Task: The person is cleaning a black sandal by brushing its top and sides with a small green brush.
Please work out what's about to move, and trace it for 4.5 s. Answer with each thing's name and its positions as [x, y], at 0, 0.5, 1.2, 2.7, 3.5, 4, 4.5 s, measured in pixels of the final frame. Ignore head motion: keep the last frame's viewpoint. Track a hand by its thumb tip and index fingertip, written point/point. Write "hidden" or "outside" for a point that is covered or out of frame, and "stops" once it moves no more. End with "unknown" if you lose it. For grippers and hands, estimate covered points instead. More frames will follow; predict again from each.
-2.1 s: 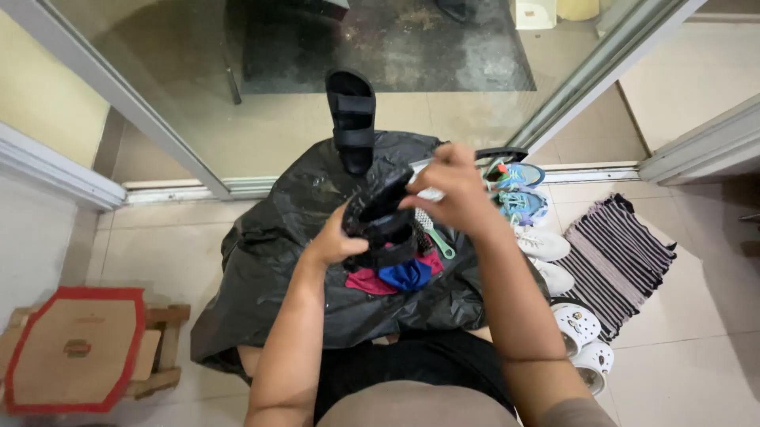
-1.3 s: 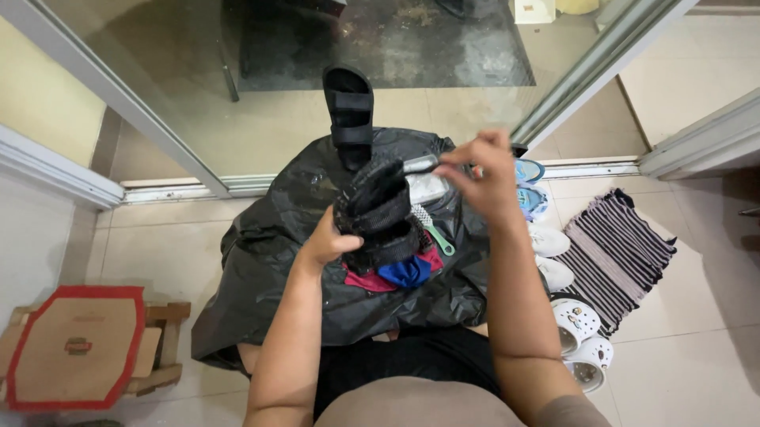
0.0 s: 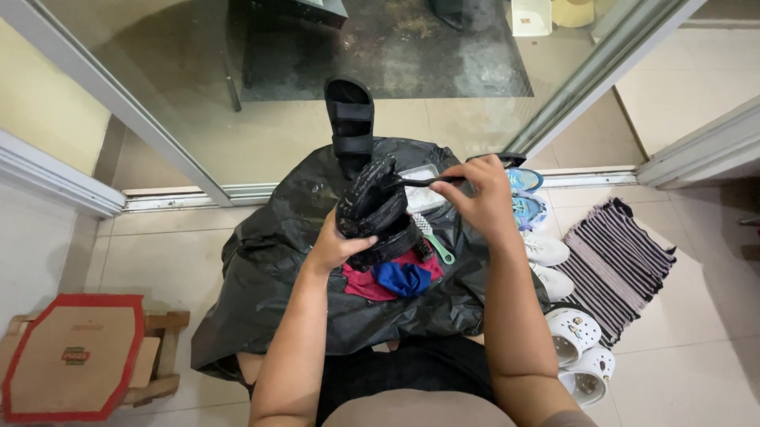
black two-strap sandal: [376, 213] [357, 206] [356, 210] [354, 216] [362, 221] [354, 226] [356, 231]
thin black brush: [425, 181] [422, 189] [396, 217] [391, 225] [414, 198] [410, 212] [405, 202]
left hand: [379, 244]/[372, 201] [369, 233]/[355, 194] [353, 237]/[345, 202] [356, 237]/[346, 204] [348, 249]/[351, 210] [336, 248]/[345, 206] [331, 243]/[343, 208]
right hand: [433, 187]/[442, 177] [434, 196]/[436, 192] [410, 227]/[408, 235] [403, 234]/[408, 227] [427, 211]/[427, 214] [423, 221]/[419, 231] [419, 213]/[416, 224]

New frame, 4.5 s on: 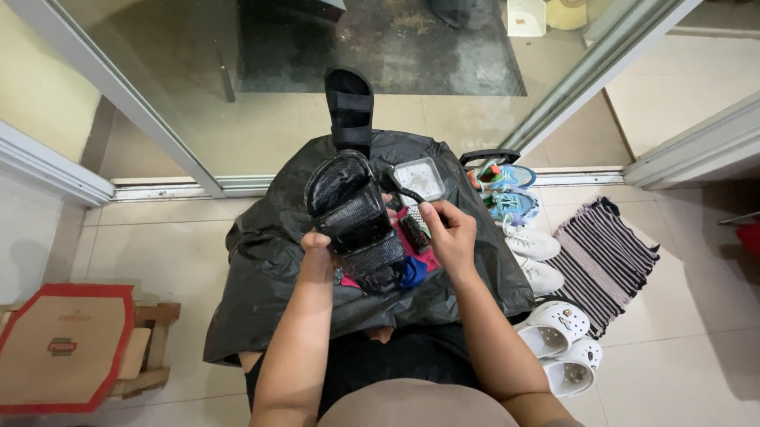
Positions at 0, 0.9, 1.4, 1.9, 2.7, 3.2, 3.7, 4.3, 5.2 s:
black two-strap sandal: [357, 223] [364, 217] [344, 213] [346, 199] [335, 190] [338, 170] [331, 174] stops
thin black brush: [411, 195] [416, 191] [407, 204] [400, 211] [392, 219] [384, 209] [406, 198] [411, 196] [416, 191]
left hand: [333, 235]/[345, 200] [340, 237]/[353, 202] [326, 232]/[340, 200] [316, 188]/[337, 173] [318, 191]/[313, 177] [332, 184]/[302, 183] [332, 187]/[299, 189] [343, 185]/[304, 179] [323, 187]/[306, 184]
right hand: [424, 206]/[421, 217] [426, 201]/[431, 203] [422, 212]/[424, 209] [416, 213]/[414, 211] [401, 223]/[412, 221] [388, 214]/[393, 226] [416, 207]/[416, 217] [425, 205]/[428, 218] [424, 201]/[425, 212]

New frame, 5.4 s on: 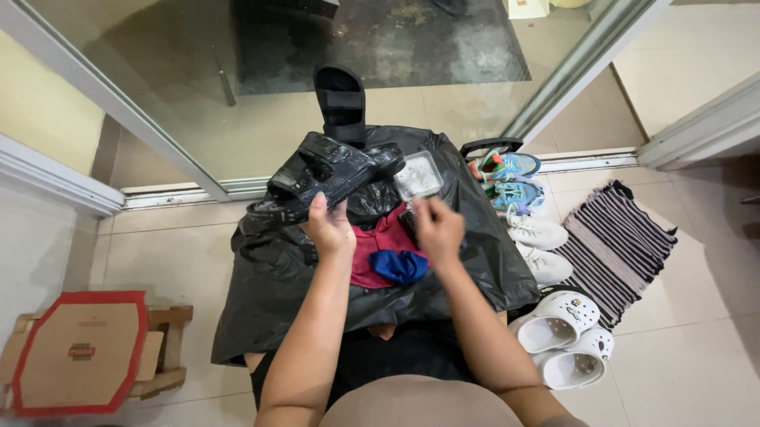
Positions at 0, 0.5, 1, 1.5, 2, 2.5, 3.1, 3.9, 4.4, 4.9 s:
black two-strap sandal: [325, 178] [330, 189] [312, 167] [325, 167] [320, 167] [338, 157] [324, 161] [339, 168] [337, 176] [346, 171]
thin black brush: [406, 196] [428, 183] [391, 215] [388, 199] [379, 207] [406, 182] [393, 196] [411, 176] [384, 201] [408, 176]
left hand: [319, 191]/[303, 188] [289, 200]/[304, 183] [299, 200]/[345, 170] [322, 207]/[346, 183] [324, 206]/[343, 181] [374, 203]/[356, 185] [349, 197]/[345, 182] [362, 195]/[358, 191] [359, 191]/[354, 190] [368, 197]/[361, 194]
right hand: [416, 203]/[420, 216] [441, 190]/[421, 203] [375, 240]/[388, 208] [395, 213]/[396, 212] [384, 227]/[398, 238] [416, 190]/[421, 181] [406, 204]/[408, 212] [421, 182]/[428, 170] [392, 211]/[395, 200] [419, 183]/[429, 176]

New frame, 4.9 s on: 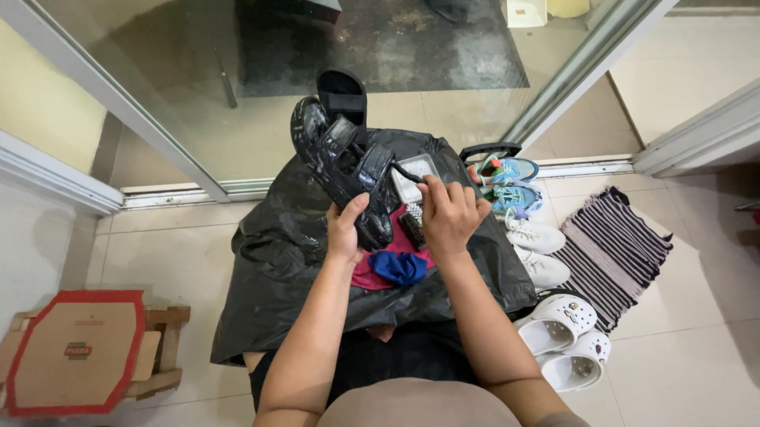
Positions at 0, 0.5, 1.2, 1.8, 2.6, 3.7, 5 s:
black two-strap sandal: [346, 170] [325, 169] [358, 177] [338, 169] [326, 170] [315, 170] [296, 168]
thin black brush: [407, 174] [382, 207] hidden hidden [377, 212] [381, 206] [368, 237]
left hand: [368, 196]/[361, 192] [350, 198]/[344, 191] [379, 223]/[375, 200] [361, 217]/[357, 194] [347, 213]/[346, 196] [335, 211]/[326, 185] [308, 209]/[327, 179]
right hand: [418, 182]/[428, 175] [396, 217]/[400, 237] [395, 211]/[392, 217] [381, 213]/[384, 222] [380, 220]/[384, 228] [388, 217]/[394, 222] [380, 246]/[382, 249]

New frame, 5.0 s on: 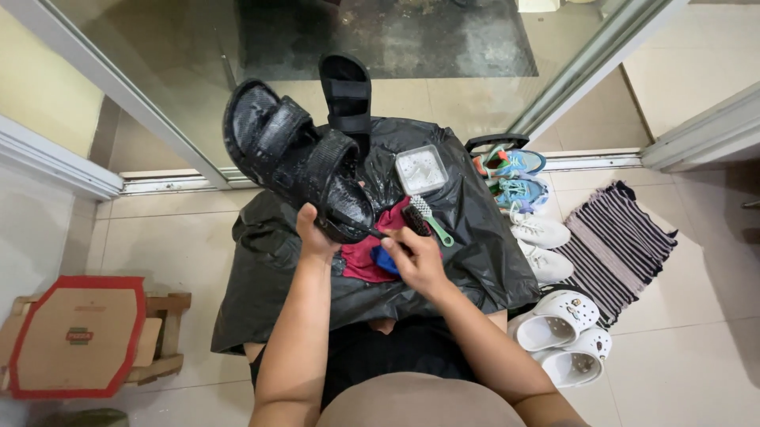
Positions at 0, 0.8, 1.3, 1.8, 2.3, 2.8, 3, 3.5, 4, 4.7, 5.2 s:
black two-strap sandal: [299, 160] [299, 159] [297, 157] [319, 158] [281, 162] [275, 166] [308, 164] [343, 168] [335, 171] [322, 174] [342, 173]
thin black brush: [372, 232] [389, 224] [391, 228] [402, 198] [378, 228] [380, 226] [384, 207] hidden hidden [394, 206] [398, 193]
left hand: [311, 202]/[331, 172] [314, 207]/[330, 173] [317, 208]/[314, 177] [340, 199]/[331, 176] [319, 199]/[314, 175] [317, 211]/[320, 189] [325, 213]/[338, 179] [371, 224]/[361, 192] [354, 214]/[356, 194] [335, 199]/[344, 186] [364, 188]/[360, 182]
right hand: [384, 242]/[386, 245] [398, 235]/[401, 237] [406, 236]/[414, 236] [414, 211]/[424, 218] [396, 241]/[403, 246] [404, 235]/[414, 241] [389, 225]/[399, 233] [385, 207]/[388, 216] [379, 212]/[386, 219] [408, 218]/[418, 218] [416, 202]/[427, 212]

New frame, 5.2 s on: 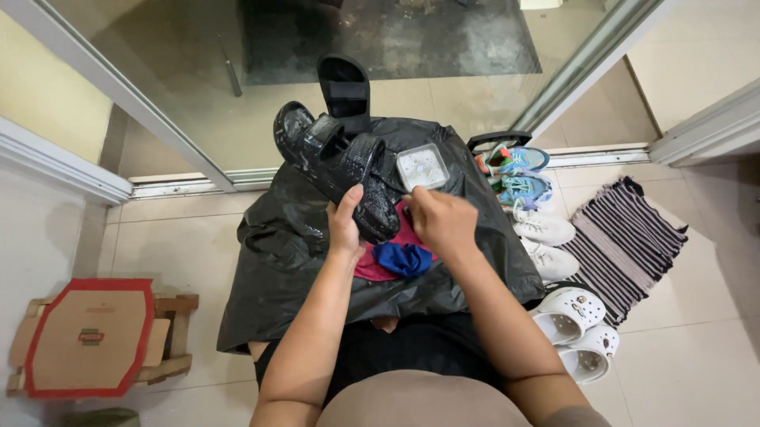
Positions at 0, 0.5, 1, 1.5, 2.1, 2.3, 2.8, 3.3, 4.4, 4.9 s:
black two-strap sandal: [337, 170] [350, 181] [348, 171] [310, 157] [296, 157] [319, 158] [302, 168] [317, 165] [306, 167] [318, 173]
thin black brush: [393, 187] [412, 187] [412, 172] [384, 227] [388, 204] [384, 216] [384, 210] [382, 218] [374, 227] [387, 207]
left hand: [359, 184]/[355, 179] [360, 181]/[370, 185] [368, 184]/[361, 182] [330, 190]/[335, 173] [324, 196]/[333, 170] [338, 204]/[351, 178] [318, 209]/[335, 182] [330, 205]/[348, 182] [306, 194]/[328, 171] [314, 199]/[336, 176]
right hand: [411, 196]/[422, 206] [432, 184]/[427, 186] [430, 184]/[444, 194] [399, 231]/[409, 257] [406, 215]/[416, 232] [386, 232]/[394, 247] [405, 225]/[419, 241] [391, 235]/[404, 247] [393, 242]/[412, 255] [407, 222]/[426, 236]

